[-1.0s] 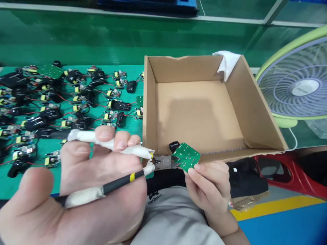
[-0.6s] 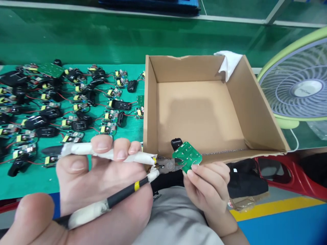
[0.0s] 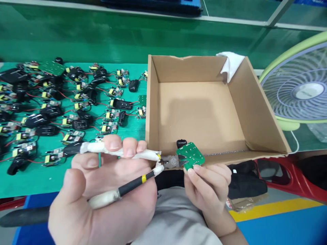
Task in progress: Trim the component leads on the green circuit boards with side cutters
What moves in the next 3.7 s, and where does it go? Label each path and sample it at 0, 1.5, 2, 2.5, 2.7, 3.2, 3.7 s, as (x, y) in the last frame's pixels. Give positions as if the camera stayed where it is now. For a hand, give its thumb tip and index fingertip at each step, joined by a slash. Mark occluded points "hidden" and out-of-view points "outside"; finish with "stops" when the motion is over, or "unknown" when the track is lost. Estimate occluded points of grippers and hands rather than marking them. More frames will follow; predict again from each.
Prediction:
side cutters with taped handles: (138, 182) (111, 185) (125, 175) (126, 174) (125, 173) (121, 175) (122, 173)
green circuit board with black part: (190, 154) (188, 165) stops
left hand: (67, 166)/(95, 175) (23, 161)/(70, 164) (69, 143)/(94, 151) (78, 141)/(96, 155) (78, 140)/(96, 156) (51, 141)/(90, 169) (63, 135)/(95, 159)
right hand: (189, 169)/(188, 174) (193, 176)/(186, 180) (185, 175)/(180, 185) (186, 176)/(180, 184) (184, 175)/(181, 185) (188, 175)/(181, 185) (187, 177)/(181, 185)

